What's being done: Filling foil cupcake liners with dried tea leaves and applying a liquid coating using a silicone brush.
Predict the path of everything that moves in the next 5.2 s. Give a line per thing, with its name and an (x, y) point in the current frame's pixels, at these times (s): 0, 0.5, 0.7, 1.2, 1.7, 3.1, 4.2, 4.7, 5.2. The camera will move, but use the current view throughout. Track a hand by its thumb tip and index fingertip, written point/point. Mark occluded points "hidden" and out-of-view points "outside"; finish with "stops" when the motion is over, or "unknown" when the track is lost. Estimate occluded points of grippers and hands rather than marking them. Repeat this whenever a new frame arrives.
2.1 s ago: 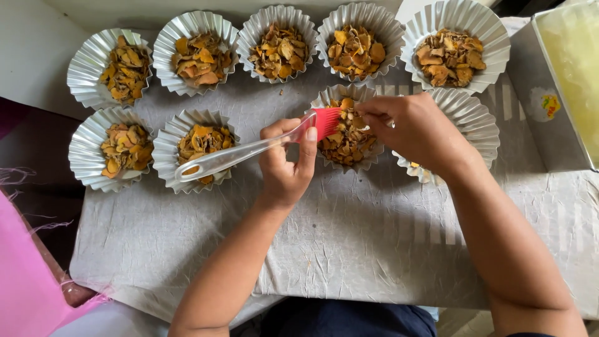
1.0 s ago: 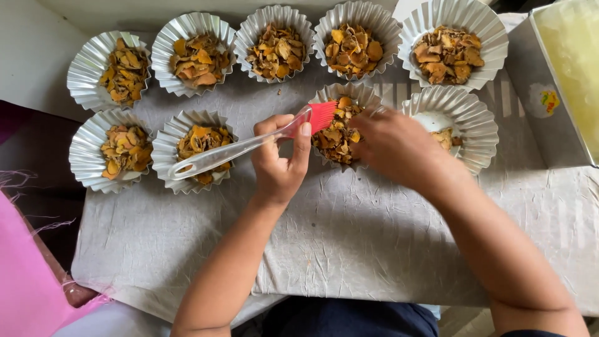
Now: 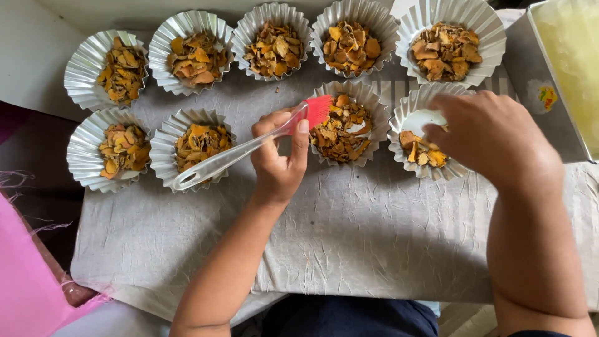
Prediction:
red silicone brush with clear handle: (256, 143) (253, 142) (265, 158) (280, 152) (256, 148) (260, 147) (265, 141) (259, 138) (256, 142)
left hand: (304, 127)/(288, 117) (301, 126)/(284, 113) (309, 138)/(294, 122) (321, 134)/(316, 118) (304, 124)/(294, 108) (307, 124)/(297, 108) (317, 132)/(311, 116) (311, 131)/(304, 113) (308, 132)/(301, 117)
right hand: (430, 122)/(432, 116) (336, 131)/(329, 127) (353, 108)/(346, 102) (378, 106)/(372, 99) (346, 133)/(342, 122) (339, 149)/(346, 135) (364, 100)/(359, 97) (418, 120)/(410, 113) (355, 128)/(353, 125)

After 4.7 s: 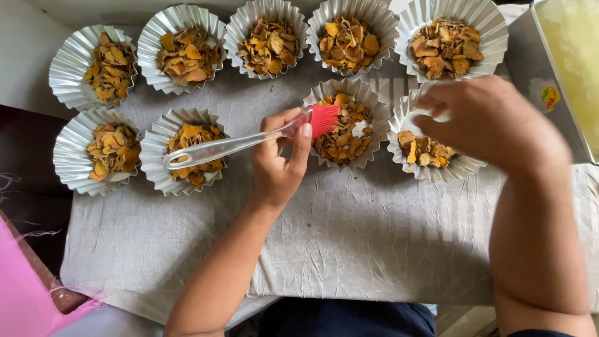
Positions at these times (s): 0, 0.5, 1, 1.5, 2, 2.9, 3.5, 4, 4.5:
red silicone brush with clear handle: (253, 140) (250, 145) (249, 154) (252, 146) (253, 155) (250, 144) (254, 157) (254, 158) (249, 149)
left hand: (307, 132)/(300, 114) (303, 134)/(297, 118) (301, 127)/(292, 112) (300, 126)/(289, 110) (307, 136)/(296, 120) (298, 123)/(287, 107) (307, 138)/(295, 120) (307, 139)/(296, 122) (299, 129)/(288, 113)
right hand: (418, 121)/(410, 113) (352, 128)/(350, 125) (450, 139)/(456, 134) (333, 140)/(336, 126) (346, 127)/(344, 122) (338, 145)/(343, 127) (354, 121)/(351, 120) (415, 124)/(411, 119) (345, 142)/(343, 126)

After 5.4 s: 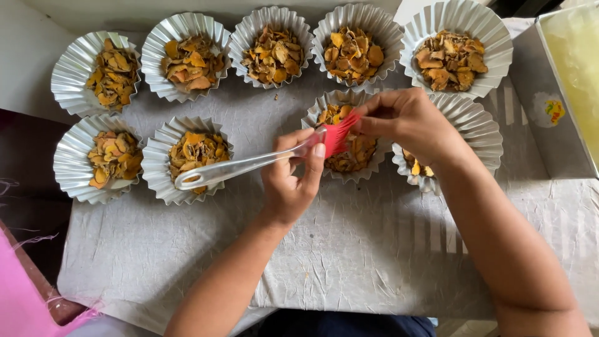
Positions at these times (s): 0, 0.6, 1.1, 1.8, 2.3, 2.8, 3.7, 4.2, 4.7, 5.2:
red silicone brush with clear handle: (268, 158) (257, 168) (246, 154) (256, 171) (262, 162) (256, 155) (255, 163) (255, 155) (267, 161) (260, 173)
left hand: (320, 148)/(310, 132) (310, 149)/(296, 130) (296, 133)/(285, 120) (309, 150)/(297, 134) (312, 145)/(302, 126) (307, 137)/(295, 122) (310, 146)/(299, 129) (305, 134)/(294, 120) (324, 144)/(315, 129) (318, 155)/(306, 138)
right hand: (355, 126)/(354, 125) (447, 136)/(438, 135) (328, 156)/(337, 135) (352, 134)/(349, 129) (429, 144)/(444, 127) (346, 151)/(349, 141) (402, 133)/(399, 128) (341, 162)/(345, 146) (354, 159)/(356, 150) (367, 118)/(365, 117)

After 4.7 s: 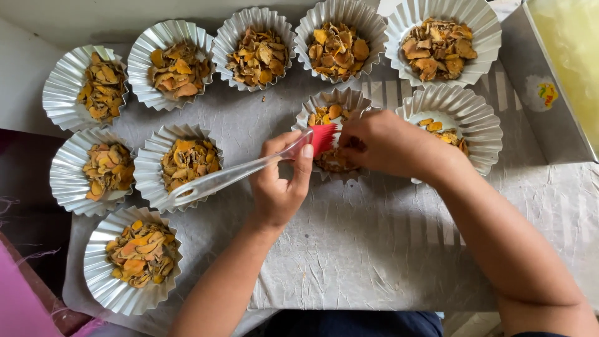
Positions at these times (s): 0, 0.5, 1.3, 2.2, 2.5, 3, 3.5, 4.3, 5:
red silicone brush with clear handle: (253, 167) (247, 179) (246, 164) (255, 175) (246, 166) (246, 162) (246, 156) (243, 168) (247, 166)
left hand: (309, 147)/(299, 132) (304, 158)/(291, 142) (295, 141)/(284, 127) (305, 158)/(291, 142) (300, 150)/(288, 134) (295, 145)/(282, 128) (294, 137)/(282, 124) (296, 149)/(284, 134) (299, 149)/(289, 132)
right hand: (343, 158)/(344, 149) (349, 118)/(348, 116) (357, 145)/(355, 133) (345, 135)/(344, 129) (365, 120)/(356, 109) (356, 146)/(354, 130) (337, 161)/(331, 147) (343, 144)/(339, 139) (413, 130)/(414, 127)

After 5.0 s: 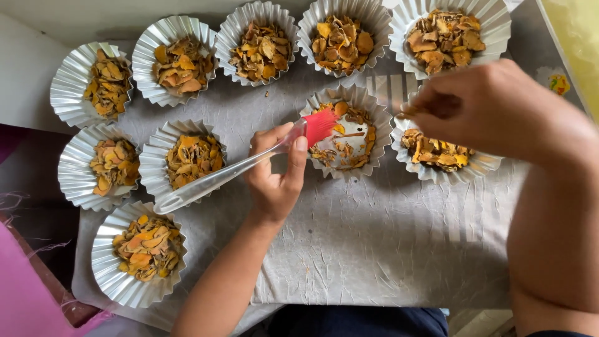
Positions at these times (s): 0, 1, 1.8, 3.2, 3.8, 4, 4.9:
red silicone brush with clear handle: (249, 162) (252, 158) (265, 172) (273, 185) (266, 177) (264, 177) (272, 169)
left hand: (301, 144)/(291, 128) (302, 137)/(293, 123) (314, 153)/(306, 136) (318, 154)/(308, 139) (314, 151)/(306, 132) (310, 149)/(301, 129) (316, 143)/(310, 125)
right hand: (417, 125)/(418, 122) (347, 145)/(353, 143) (395, 115)/(394, 107) (348, 119)/(334, 123) (443, 124)/(456, 141) (398, 130)/(398, 108) (361, 124)/(358, 121)

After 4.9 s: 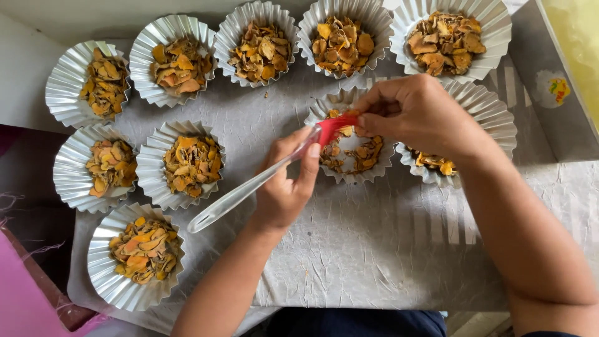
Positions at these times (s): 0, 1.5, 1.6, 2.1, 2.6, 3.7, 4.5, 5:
red silicone brush with clear handle: (271, 170) (266, 179) (260, 177) (259, 175) (275, 190) (273, 170) (269, 173) (253, 185)
dried orange slice: hidden (347, 120) (380, 120) hidden hidden hidden hidden hidden
left hand: (316, 144)/(310, 127) (314, 150)/(308, 132) (311, 146)/(303, 129) (304, 143)/(296, 126) (316, 154)/(309, 137) (317, 142)/(309, 122) (314, 143)/(306, 125) (300, 156)/(286, 136)
right hand: (361, 126)/(358, 122) (362, 125)/(358, 125) (397, 127)/(395, 123) (349, 134)/(349, 129) (348, 127)/(337, 99) (352, 156)/(350, 138) (343, 141)/(348, 141) (356, 129)/(352, 121)

